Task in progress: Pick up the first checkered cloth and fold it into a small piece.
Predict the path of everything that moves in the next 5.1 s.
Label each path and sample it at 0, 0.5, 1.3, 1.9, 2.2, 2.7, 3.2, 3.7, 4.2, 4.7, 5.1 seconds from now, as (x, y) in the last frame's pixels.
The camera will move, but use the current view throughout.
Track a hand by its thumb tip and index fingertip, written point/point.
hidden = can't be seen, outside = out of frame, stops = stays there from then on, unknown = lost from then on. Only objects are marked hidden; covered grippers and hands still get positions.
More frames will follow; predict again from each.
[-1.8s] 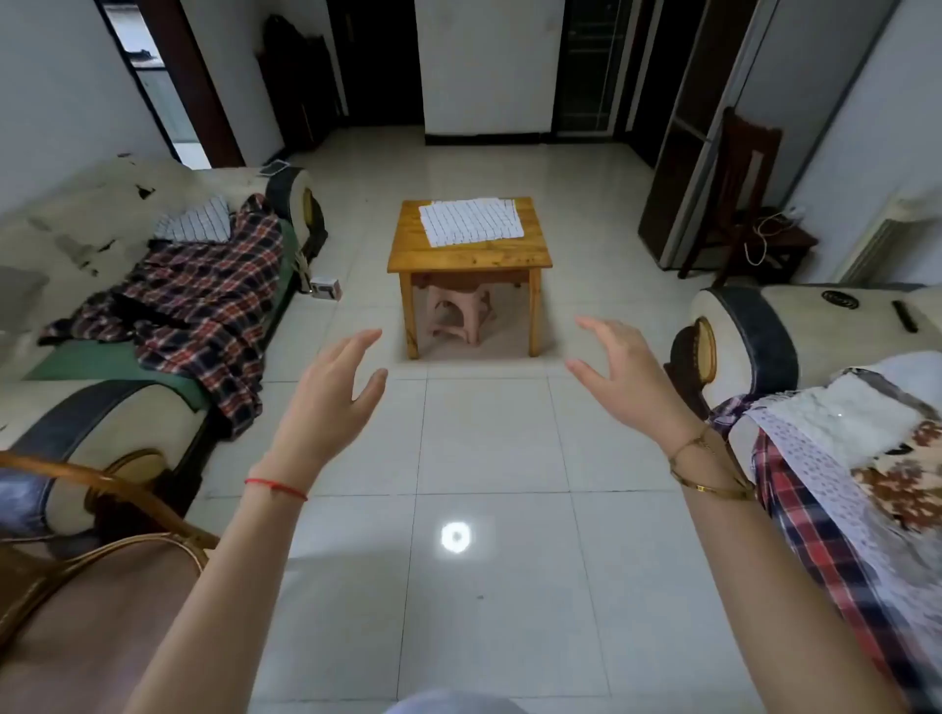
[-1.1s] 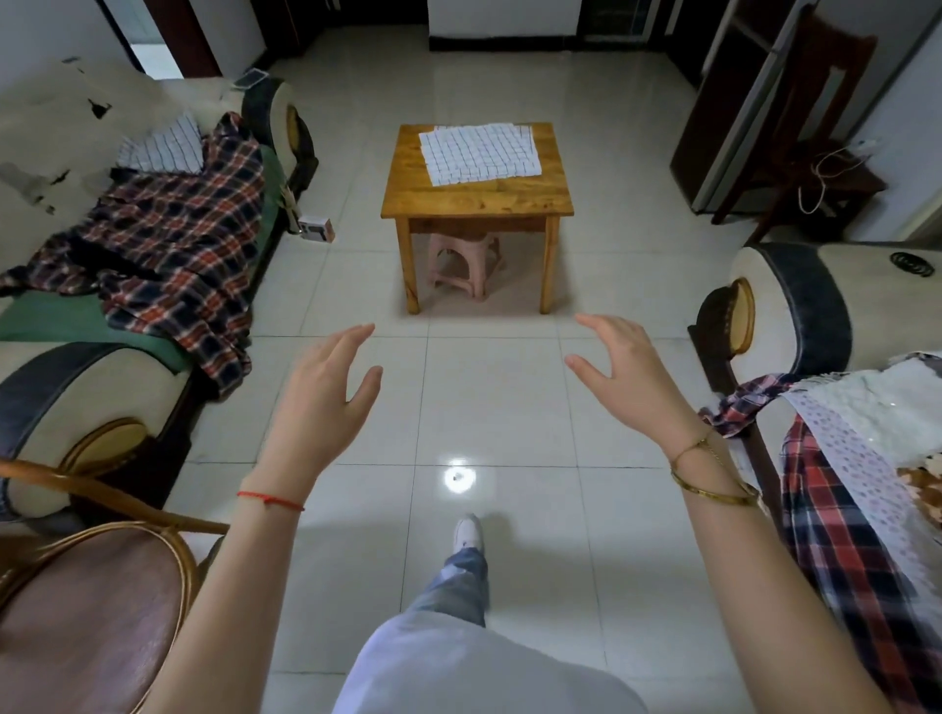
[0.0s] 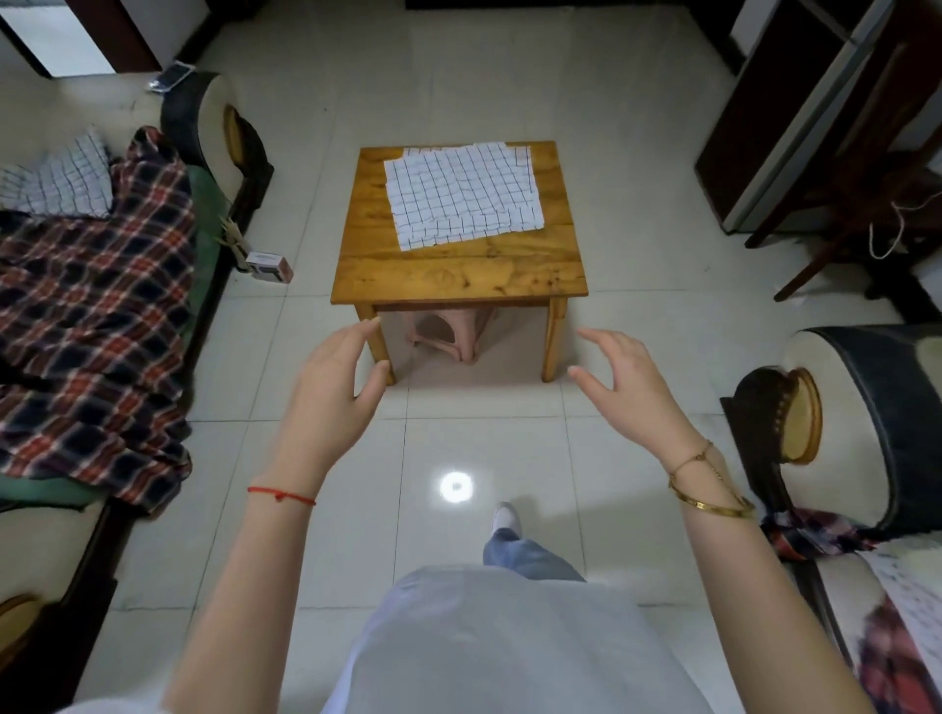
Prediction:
white checkered cloth: (459, 188) (459, 188) (459, 188) (459, 188) (459, 188) (458, 189) (455, 173) (455, 157) (468, 146) (475, 147) (467, 125)
left hand: (383, 362)/(377, 320) (395, 233)/(385, 205) (386, 146)/(388, 131) (397, 198)/(400, 188) (404, 219)/(405, 207) (400, 222)/(405, 217) (422, 187)/(422, 187) (439, 147)/(435, 150) (444, 116)/(436, 117) (405, 98)/(402, 99) (390, 47)/(381, 60)
right hand: (574, 366)/(580, 330) (537, 222)/(538, 201) (484, 141)/(486, 133) (463, 180)/(465, 176) (444, 197)/(444, 193) (438, 205)/(439, 202) (432, 196)/(432, 191) (457, 144)/(459, 145) (486, 74)/(484, 86) (536, 70)/(536, 88) (544, 66)/(541, 70)

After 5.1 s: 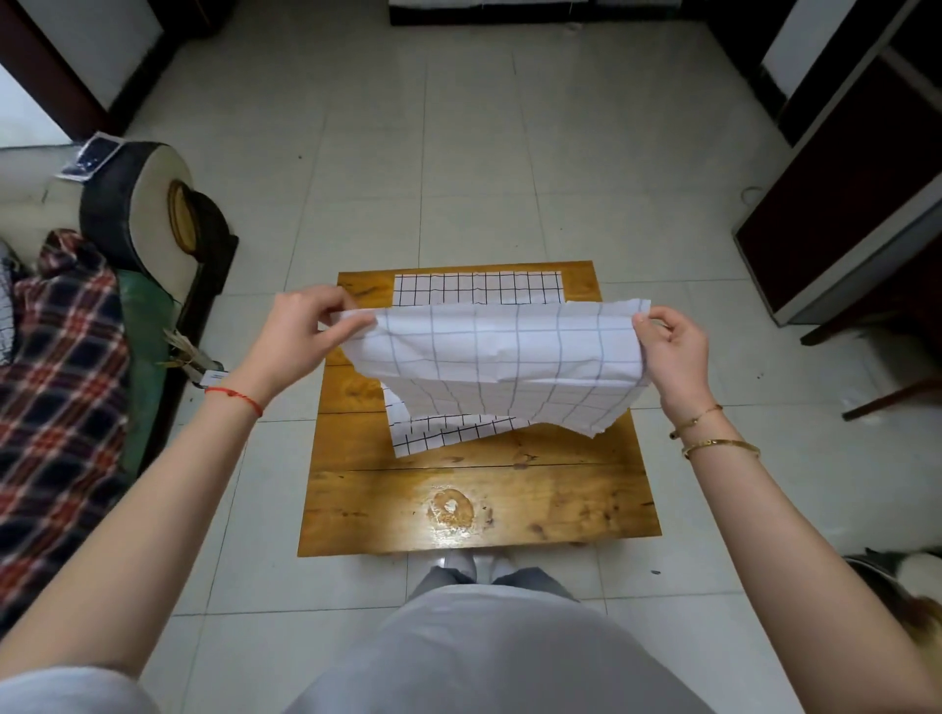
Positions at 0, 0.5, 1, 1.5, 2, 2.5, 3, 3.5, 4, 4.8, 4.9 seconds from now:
white checkered cloth: (497, 361) (499, 369) (485, 405) (480, 397) (477, 412) (479, 430) stops
left hand: (372, 316)/(356, 324) (371, 295)/(370, 298) (393, 299)/(390, 300) (394, 315)/(391, 317) (393, 384)/(390, 384) (400, 450)/(408, 446) (406, 437)/(416, 422) (421, 408)/(415, 378) (421, 408)/(411, 383) stops
right hand: (637, 316)/(630, 322) (633, 310)/(629, 313) (589, 309)/(587, 315) (573, 321)/(573, 323) (568, 380)/(560, 384) (567, 458)/(550, 449) (530, 433)/(532, 423) (437, 398)/(439, 375) (424, 406)/(427, 385) (523, 405)/(531, 383) (534, 403)/(543, 383)

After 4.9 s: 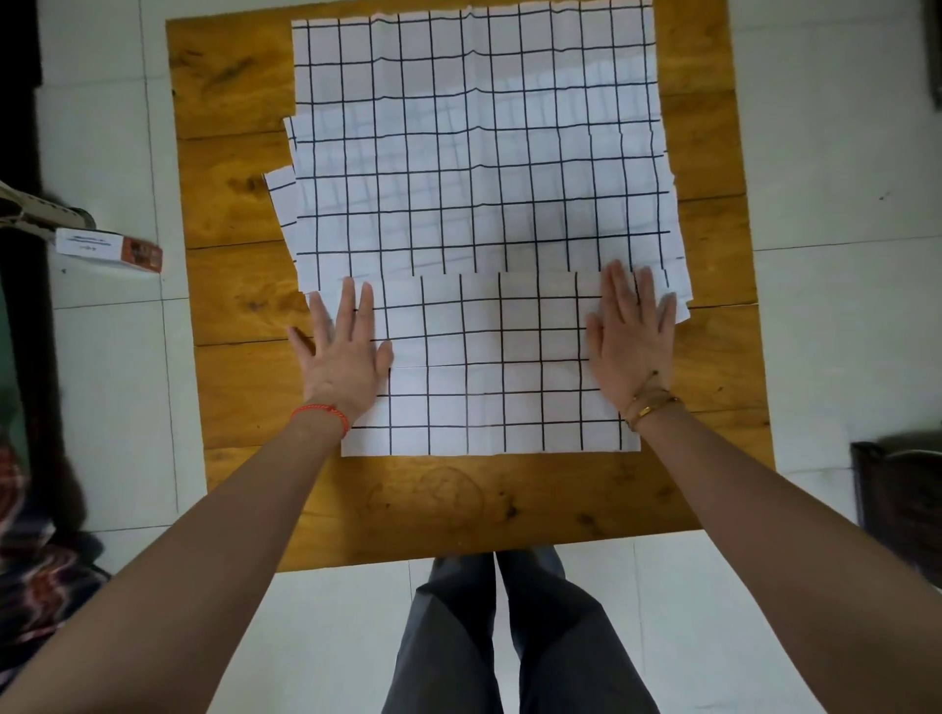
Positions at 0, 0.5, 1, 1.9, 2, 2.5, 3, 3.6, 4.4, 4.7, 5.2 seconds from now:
white checkered cloth: (490, 364) (490, 364) (486, 363) (480, 366) (479, 368) (477, 381) (511, 370) stops
left hand: (387, 339)/(363, 287) (382, 341)/(359, 283) (352, 375)/(333, 355) (356, 369)/(336, 389) (359, 372)/(334, 390) (417, 385)/(402, 390) (525, 388)/(510, 342) (516, 391)/(519, 367) (457, 369)/(441, 294) stops
right hand: (596, 315)/(613, 271) (598, 317)/(625, 270) (514, 351)/(526, 303) (487, 375)/(491, 322) (485, 378)/(489, 325) (444, 391)/(446, 333) (558, 336)/(553, 330) (574, 333)/(576, 336) (486, 351)/(480, 303) (463, 343)/(457, 294) (558, 325)/(566, 282)

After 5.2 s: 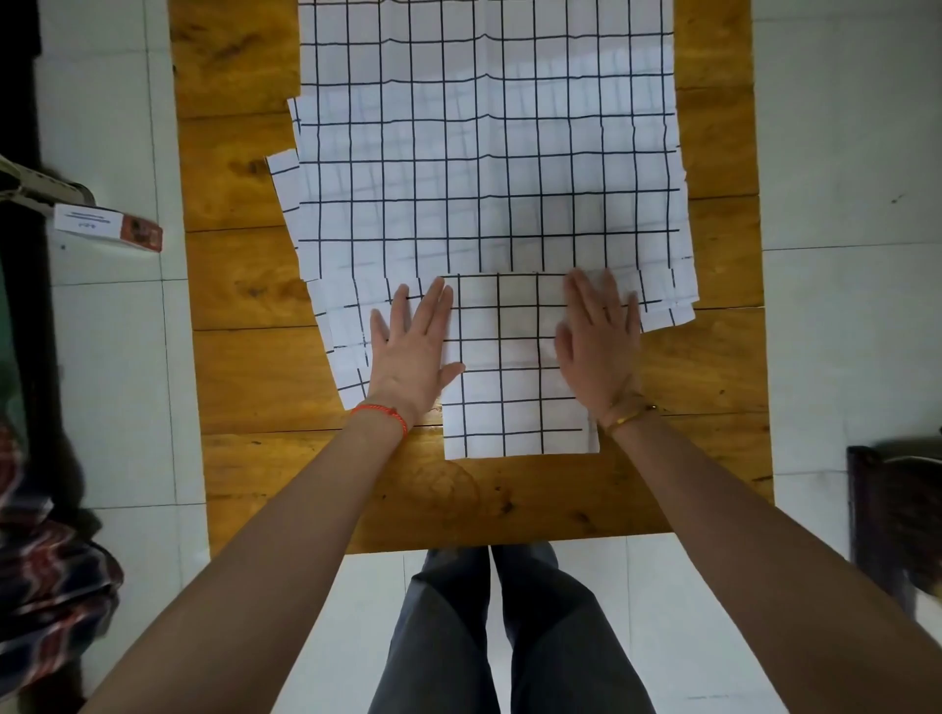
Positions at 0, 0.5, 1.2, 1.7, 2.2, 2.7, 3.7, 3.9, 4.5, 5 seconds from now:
white checkered cloth: (518, 364) (518, 364) (518, 364) (518, 364) (518, 364) (510, 365) (519, 374) (530, 389) (522, 393) (525, 396)
left hand: (462, 357)/(443, 285) (462, 356)/(444, 287) (449, 481)/(440, 426) (450, 491)/(450, 464) (443, 394)/(428, 380) (438, 385)/(430, 380) (427, 388)/(423, 384) (431, 388)/(429, 381) (454, 405)/(443, 368) (457, 423)/(447, 366)
right hand: (562, 323)/(572, 280) (502, 339)/(498, 297) (495, 353)/(485, 304) (507, 345)/(493, 296) (596, 362)/(610, 360) (575, 361)/(584, 366) (626, 361)/(631, 363) (627, 351)/(632, 360) (590, 362)/(604, 348) (477, 406)/(468, 358)

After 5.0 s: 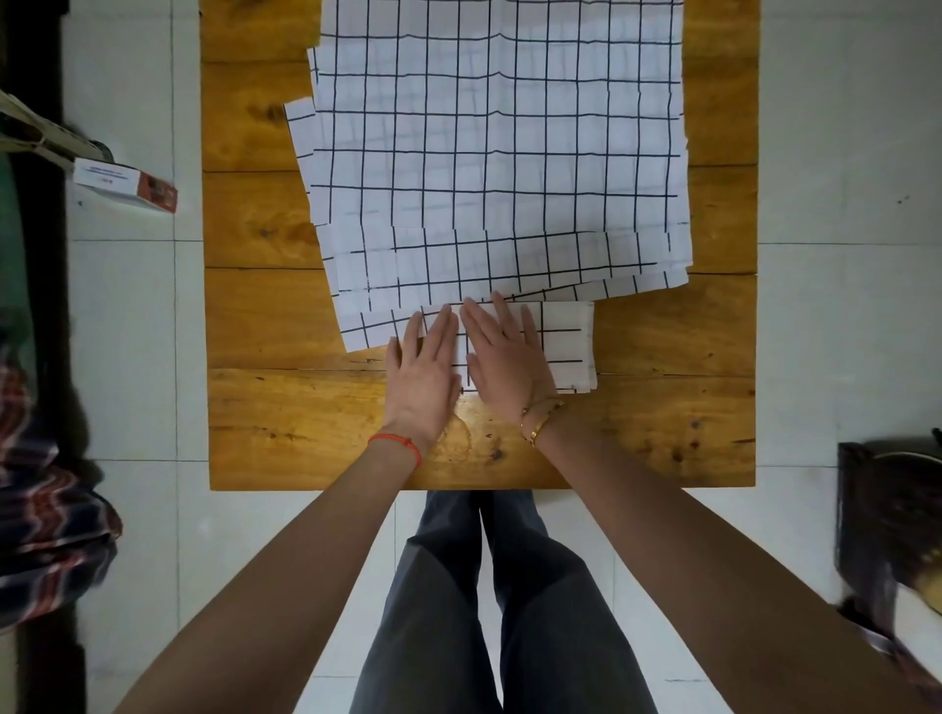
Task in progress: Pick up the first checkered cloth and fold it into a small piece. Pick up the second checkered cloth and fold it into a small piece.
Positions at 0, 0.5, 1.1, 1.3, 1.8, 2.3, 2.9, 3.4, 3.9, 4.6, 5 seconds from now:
white checkered cloth: (523, 347) (523, 347) (523, 347) (523, 347) (523, 347) (517, 350) (512, 348) (450, 346) (280, 403) (258, 408) (254, 408)
left hand: (453, 369)/(447, 313) (454, 368)/(447, 311) (456, 444)/(451, 386) (458, 441)/(452, 385) (459, 438)/(454, 383) (493, 401)/(502, 418) (491, 373)/(477, 381) (413, 371)/(417, 388) (227, 404)/(224, 394) (202, 423)/(198, 397) (204, 407)/(197, 378)
right hand: (473, 354)/(468, 307) (575, 350)/(584, 310) (486, 412)/(483, 365) (486, 428)/(482, 381) (593, 428)/(593, 391) (543, 296)/(544, 298) (531, 318)/(534, 314) (485, 337)/(479, 339) (314, 391)/(325, 389) (290, 410)/(303, 408) (329, 379)/(335, 382)

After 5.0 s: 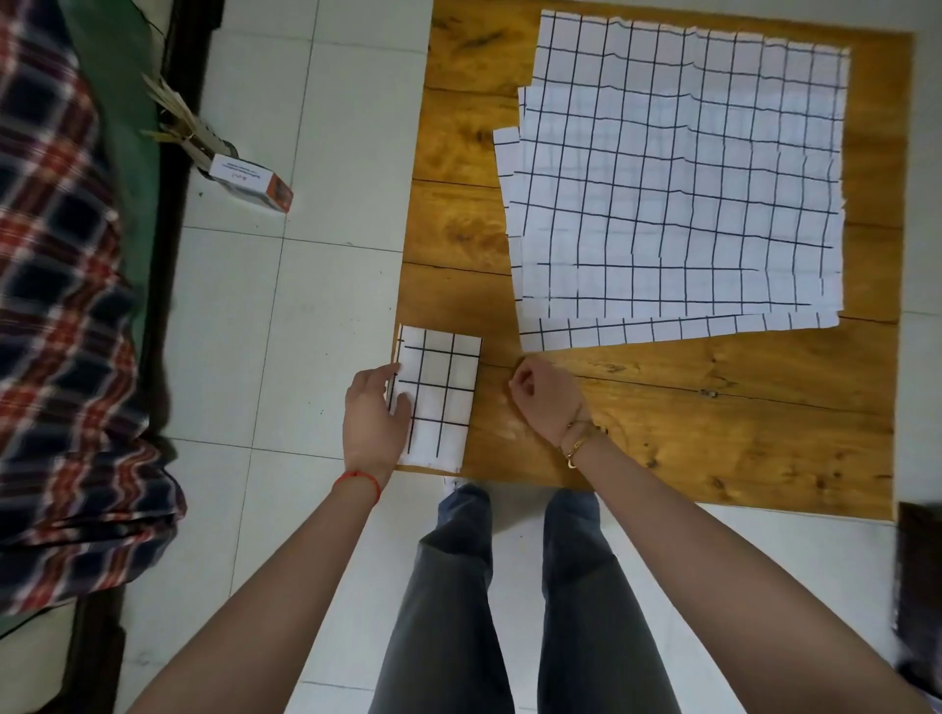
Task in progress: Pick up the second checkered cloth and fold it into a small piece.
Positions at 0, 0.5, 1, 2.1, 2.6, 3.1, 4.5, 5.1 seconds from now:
white checkered cloth: (684, 140) (684, 140) (682, 135) (714, 167) (771, 172) (858, 224) (799, 239) (716, 255)
left hand: (402, 391)/(395, 364) (522, 305)/(527, 276) (531, 249)/(528, 217) (634, 264)/(633, 258) (785, 249)/(772, 249) outside/(902, 188) outside (688, 31)/(697, 32)
right hand: (514, 378)/(517, 381) (673, 308)/(676, 305) (676, 279)/(680, 272) (657, 259)/(660, 260) (843, 254)/(856, 233) outside outside outside

